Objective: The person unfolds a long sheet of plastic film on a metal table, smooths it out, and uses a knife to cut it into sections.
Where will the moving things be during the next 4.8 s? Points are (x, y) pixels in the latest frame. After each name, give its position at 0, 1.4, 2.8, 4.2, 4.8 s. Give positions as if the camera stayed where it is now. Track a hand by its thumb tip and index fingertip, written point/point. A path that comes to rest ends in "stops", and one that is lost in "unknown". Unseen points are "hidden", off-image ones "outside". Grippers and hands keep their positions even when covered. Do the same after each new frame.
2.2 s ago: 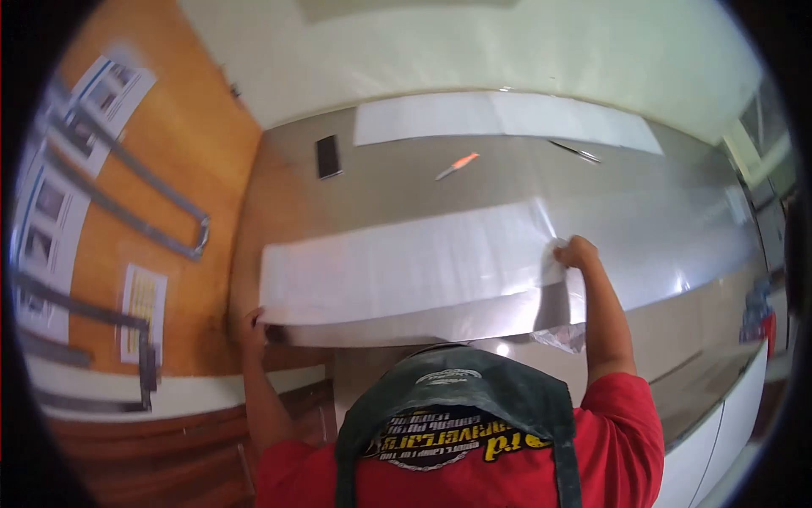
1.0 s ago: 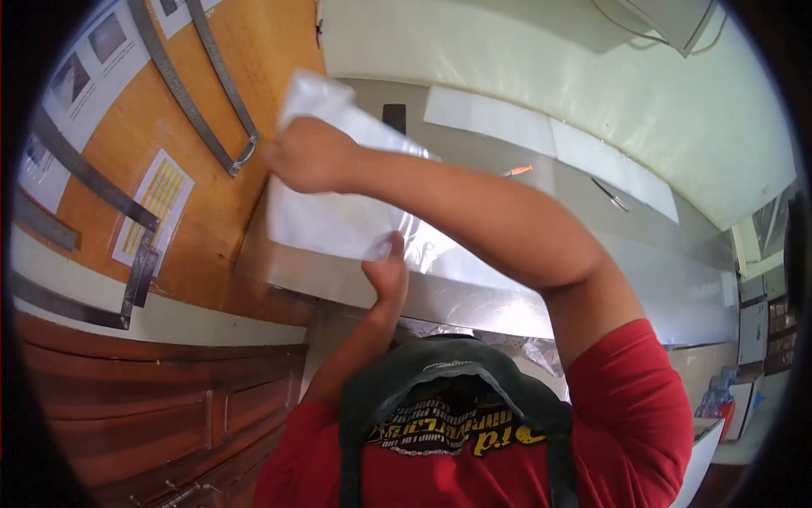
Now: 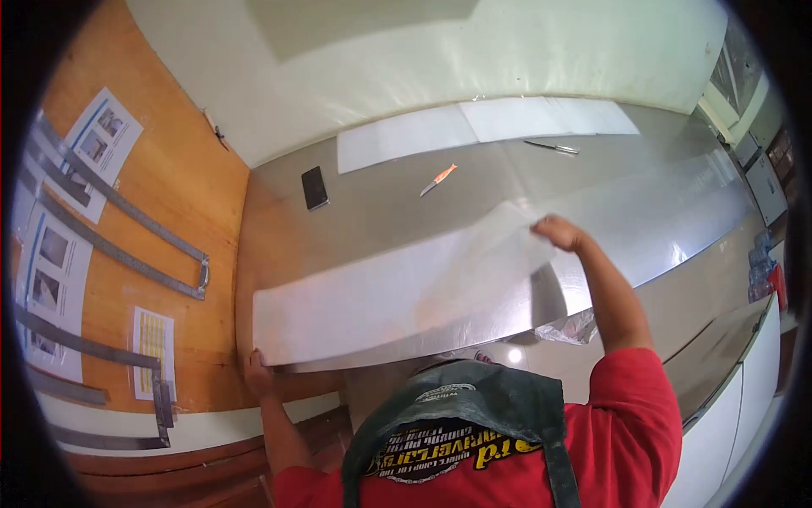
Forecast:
long folded translucent plastic film: (400, 295) (382, 302) (406, 269) (383, 290) (397, 282)
left hand: (259, 358)/(256, 350) (345, 324)/(339, 319) (269, 352)/(267, 342) (263, 348)/(262, 344) (342, 316)/(336, 310)
right hand: (534, 229)/(531, 234) (331, 294)/(354, 306) (561, 185)/(545, 160) (536, 251)/(551, 249) (338, 291)/(354, 298)

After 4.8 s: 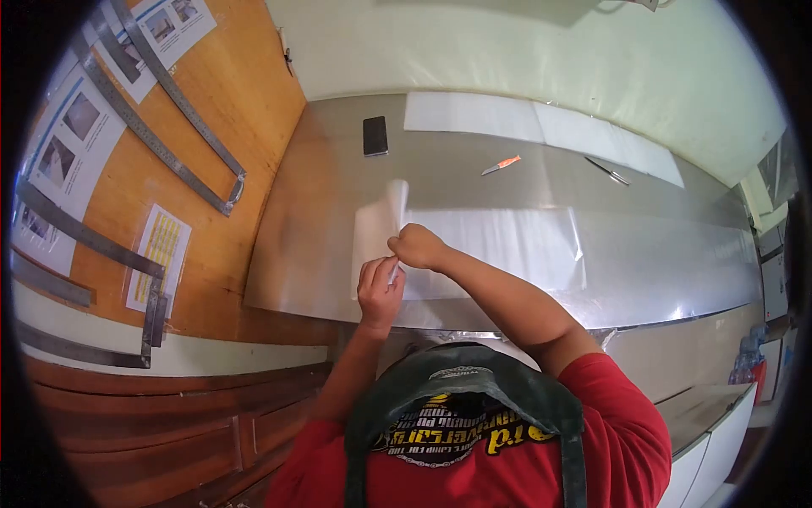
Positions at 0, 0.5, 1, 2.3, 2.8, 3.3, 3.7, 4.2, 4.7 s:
long folded translucent plastic film: (457, 248) (374, 240) (420, 161) (283, 153) (473, 163) (563, 181) (447, 268) (442, 265) (425, 265)
left hand: (392, 267)/(390, 259) (387, 256)/(387, 258) (396, 239)/(389, 239) (498, 237)/(486, 228) unknown
right hand: (391, 241)/(403, 253) (239, 203)/(265, 207) outside unknown

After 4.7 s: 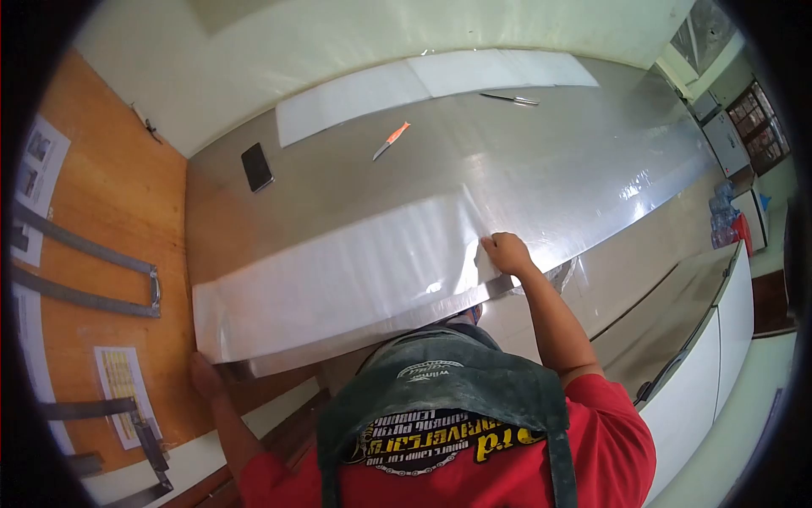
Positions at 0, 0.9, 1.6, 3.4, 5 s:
long folded translucent plastic film: (349, 282) (334, 283) (343, 282) (173, 329) hidden
left hand: (202, 356)/(201, 356) (210, 366)/(207, 356) (205, 360)/(210, 359) (343, 242)/(341, 243) unknown
right hand: (483, 238)/(492, 247) (480, 236)/(496, 244) (485, 241)/(502, 241) (46, 364)/(46, 358) unknown

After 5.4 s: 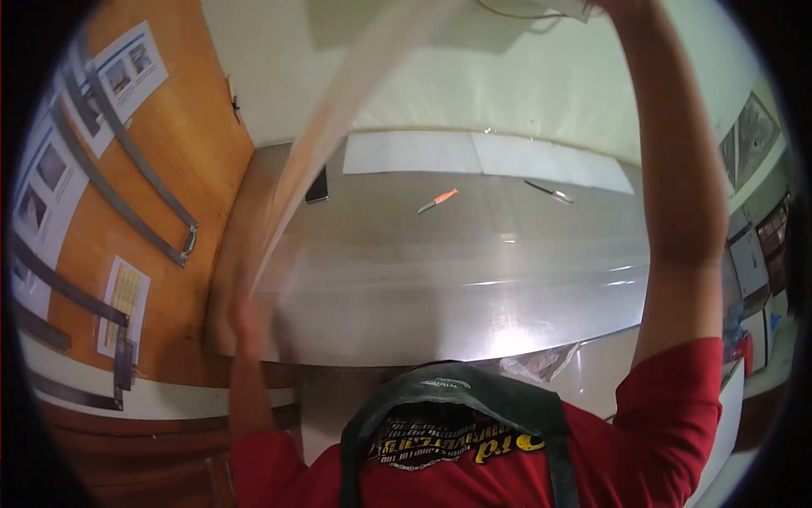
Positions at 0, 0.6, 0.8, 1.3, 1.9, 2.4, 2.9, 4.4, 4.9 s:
long folded translucent plastic film: hidden (382, 292) (382, 290) (386, 296) (370, 297) (364, 300) (390, 298) hidden hidden

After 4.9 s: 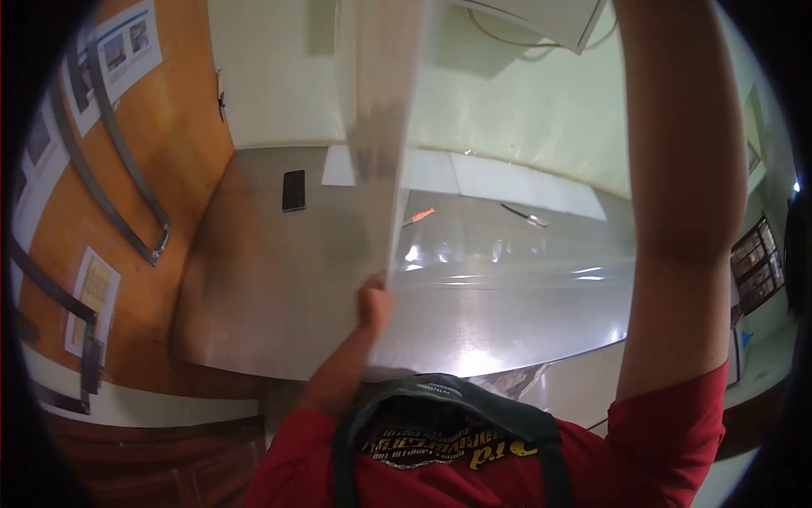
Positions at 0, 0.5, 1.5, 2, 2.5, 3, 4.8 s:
long folded translucent plastic film: hidden (382, 253) (350, 319) (350, 321) (346, 325) (332, 324) hidden

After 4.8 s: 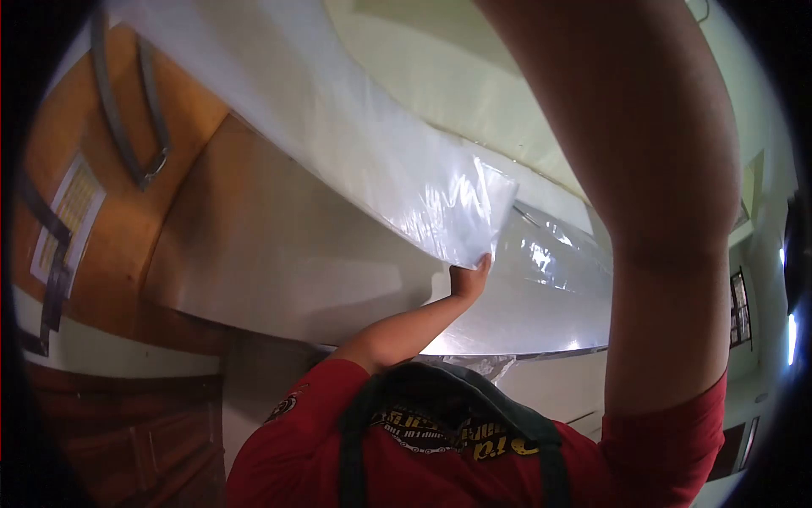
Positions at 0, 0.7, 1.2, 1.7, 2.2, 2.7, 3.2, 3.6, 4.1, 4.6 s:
long folded translucent plastic film: hidden hidden hidden (420, 164) (361, 278) (362, 280) (353, 283) (342, 283) (332, 281) (356, 274)

